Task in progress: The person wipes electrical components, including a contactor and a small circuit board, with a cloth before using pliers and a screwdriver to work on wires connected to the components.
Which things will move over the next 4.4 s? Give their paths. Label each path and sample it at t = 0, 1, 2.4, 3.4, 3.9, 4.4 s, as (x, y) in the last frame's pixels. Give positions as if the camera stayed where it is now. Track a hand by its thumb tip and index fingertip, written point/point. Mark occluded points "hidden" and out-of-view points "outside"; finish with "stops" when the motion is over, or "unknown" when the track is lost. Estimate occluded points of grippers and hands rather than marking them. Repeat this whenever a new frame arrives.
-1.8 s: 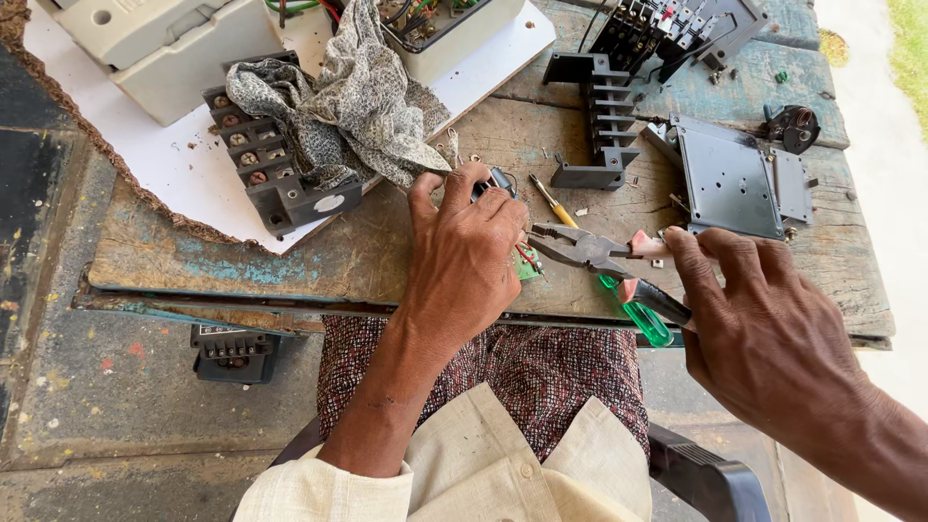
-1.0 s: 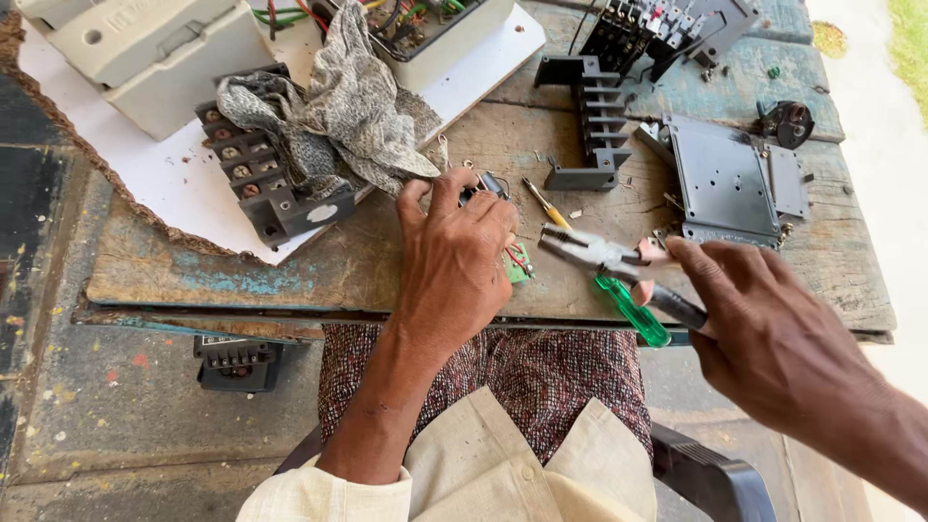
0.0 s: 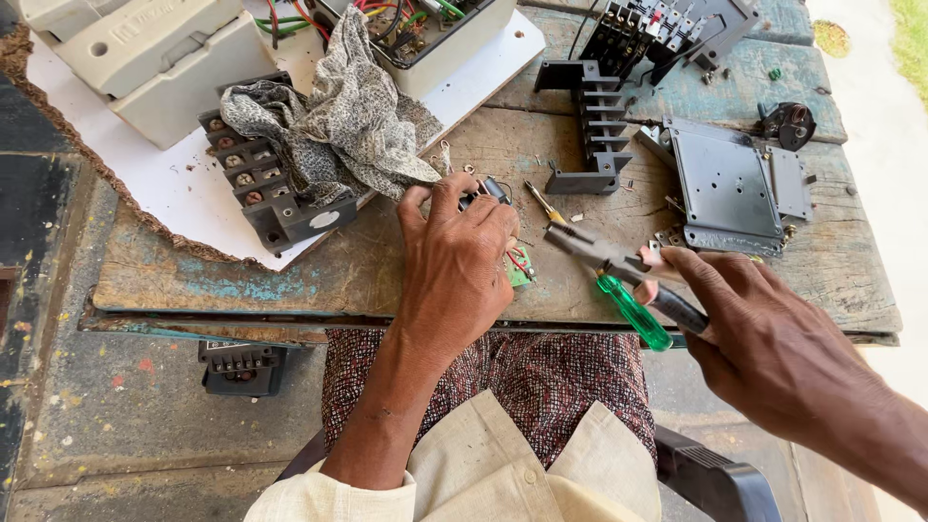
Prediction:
pliers with pink handles: (626, 270) (627, 276) (600, 275) (603, 275) (643, 289) (624, 242)
right hand: (700, 339)/(676, 260) (688, 342)/(674, 264) (667, 331)/(659, 254) (670, 336)/(665, 261) (692, 360)/(658, 347) (645, 302)/(649, 230)

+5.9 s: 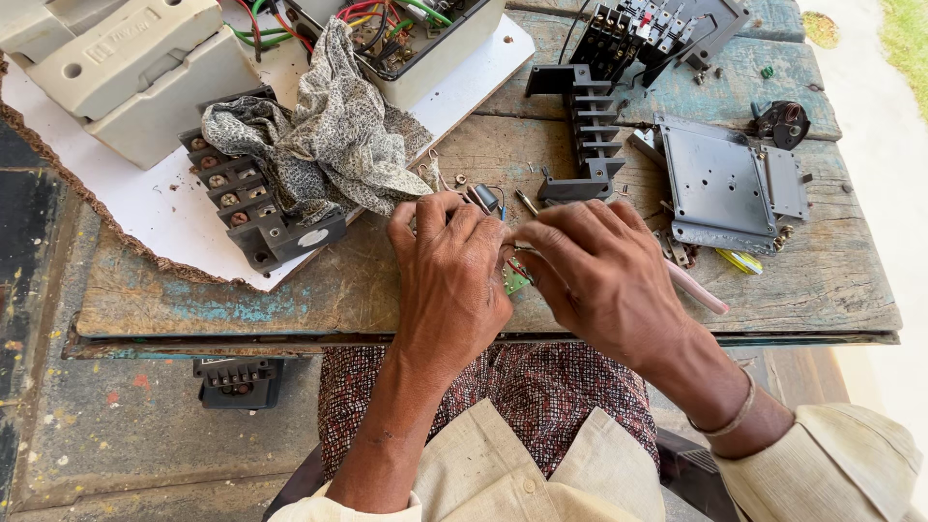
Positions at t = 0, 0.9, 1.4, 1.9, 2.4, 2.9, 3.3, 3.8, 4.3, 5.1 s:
pliers with pink handles: (667, 270) (667, 270) (667, 270) (617, 260) (663, 282) (635, 274) (609, 276) (623, 318) (604, 285) (625, 295)
right hand: (513, 261)/(515, 233) (520, 255)/(543, 262) (637, 294)/(655, 256) (630, 311)/(646, 259) (718, 353)/(677, 344) (697, 330)/(664, 250) (674, 318)/(651, 244) (673, 356)/(628, 325) (668, 338)/(665, 254) (699, 370)/(669, 293)

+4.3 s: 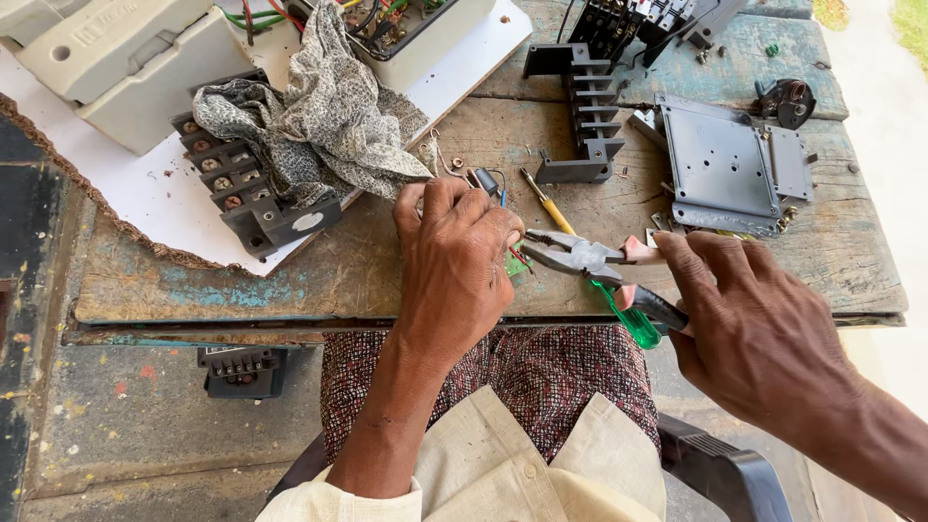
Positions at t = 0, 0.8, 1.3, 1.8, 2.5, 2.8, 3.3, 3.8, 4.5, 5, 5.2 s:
pliers with pink handles: (609, 264) (631, 275) (618, 268) (649, 277) (631, 299) (655, 302) (642, 251) (634, 235) (615, 216) stops
black coil assembly with wires: (480, 183) (482, 181) (484, 182) (483, 183) (482, 185) (487, 181) (458, 202) (463, 194) (459, 196) stops
left hand: (502, 237)/(517, 223) (500, 237)/(517, 225) (499, 238)/(516, 223) (502, 235)/(517, 223) (506, 238)/(520, 223) (497, 256)/(530, 215) (496, 248)/(529, 208) (515, 247)/(528, 227) (522, 248)/(533, 242) stops
right hand: (675, 318)/(672, 232) (705, 350)/(677, 273) (681, 334)/(668, 270) (710, 355)/(687, 308) (683, 354)/(646, 344) (703, 376)/(685, 333) (658, 296)/(657, 233) (630, 278)/(647, 226) (550, 259)/(546, 269) (570, 259)/(575, 240) (547, 260)/(556, 237)

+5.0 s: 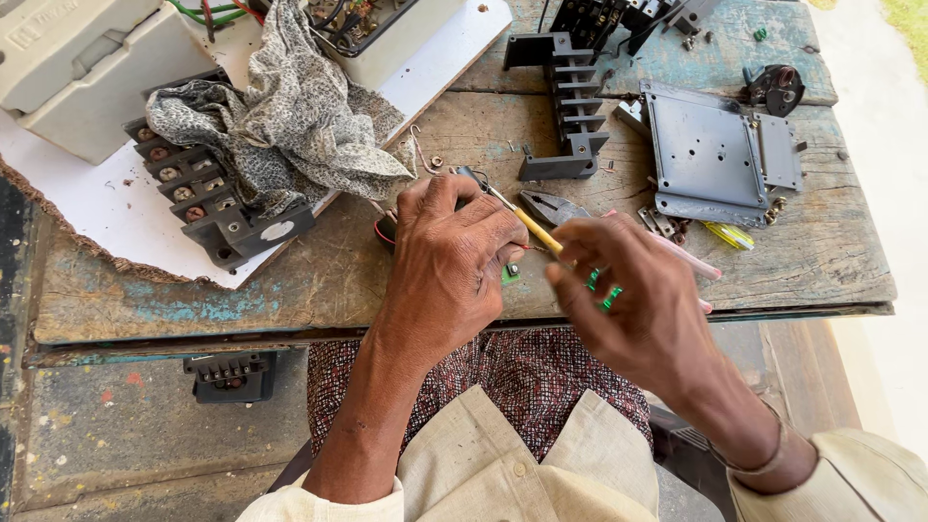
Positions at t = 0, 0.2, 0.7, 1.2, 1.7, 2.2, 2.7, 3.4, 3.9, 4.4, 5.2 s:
pliers with pink handles: (573, 216) (573, 216) (573, 216) (573, 216) (573, 216) (573, 216) (573, 216) (605, 235) (606, 238) (661, 246) (618, 262)
right hand: (559, 263)/(566, 242) (536, 265)/(544, 242) (564, 230)/(550, 270) (537, 252)/(540, 241) (588, 234)/(559, 255) (543, 256)/(543, 262) (541, 269)/(554, 236) (631, 238)/(640, 228) (626, 294)/(626, 226) (681, 327)/(674, 292) (679, 292)/(657, 230)

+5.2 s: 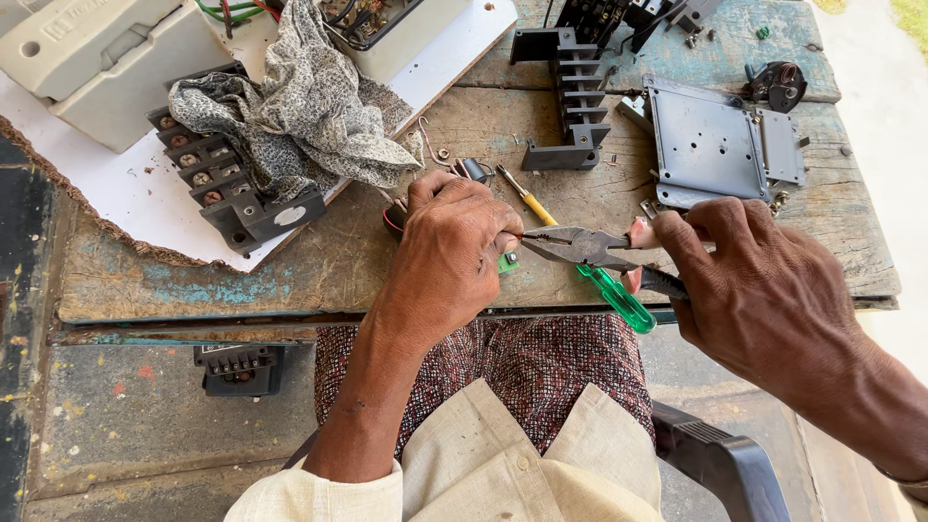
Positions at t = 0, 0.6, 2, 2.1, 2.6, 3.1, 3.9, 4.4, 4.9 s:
pliers with pink handles: (618, 254) (673, 257) (627, 267) (622, 269) (653, 298) (618, 275) (625, 269) (630, 299) (624, 272)
right hand: (677, 283)/(655, 222) (727, 345)/(704, 286) (678, 312)/(677, 236) (680, 311)/(673, 250) (686, 376)/(675, 357) (648, 318)/(662, 249) (665, 323)/(674, 245) (655, 354)/(619, 348) (668, 331)/(672, 246)

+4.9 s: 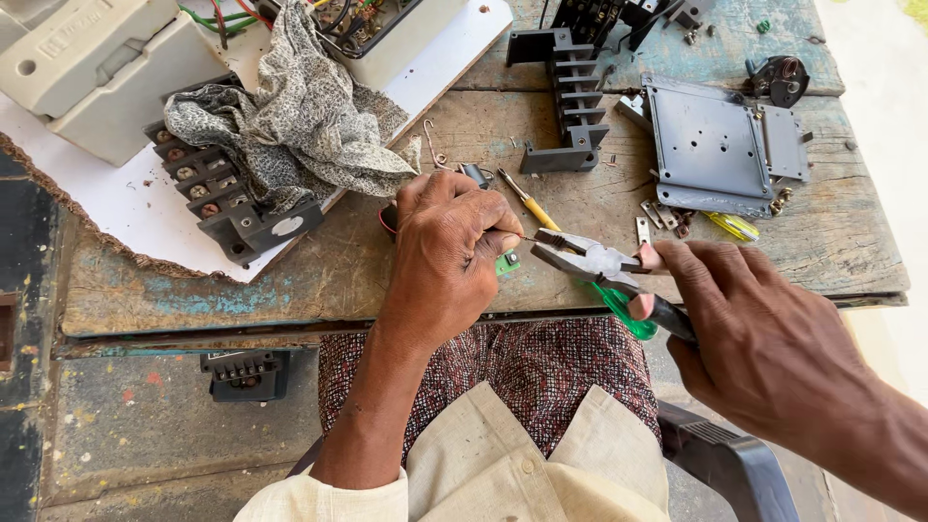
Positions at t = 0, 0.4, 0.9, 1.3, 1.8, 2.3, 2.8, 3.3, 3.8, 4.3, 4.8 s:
pliers with pink handles: (624, 270) (618, 304) (620, 272) (618, 307) (630, 273) (626, 310) (627, 226) (596, 217) (617, 213) stops
small green circuit board with wires: (506, 262) (498, 267) (504, 264) (507, 265) (510, 264) (499, 271) (486, 262) stops
black coil assembly with wires: (439, 193) (433, 196) (437, 192) (442, 192) (444, 192) (435, 200) (458, 179) (442, 190) (443, 200) stops
left hand: (516, 236)/(517, 229) (507, 231)/(516, 237) (510, 235)/(513, 229) (511, 236)/(514, 232) (509, 235)/(518, 230) (502, 242)/(507, 235) (473, 226)/(489, 175) (429, 212)/(429, 179) outside outside outside
right hand: (670, 328)/(672, 243) (642, 376)/(613, 352) (656, 330)/(669, 237) (653, 371)/(636, 333) (673, 330)/(673, 249) (679, 370)/(643, 364) (642, 283)/(647, 206) (614, 267)/(624, 194) (575, 216)/(592, 181) (589, 238)/(601, 204) (550, 252)/(564, 210)

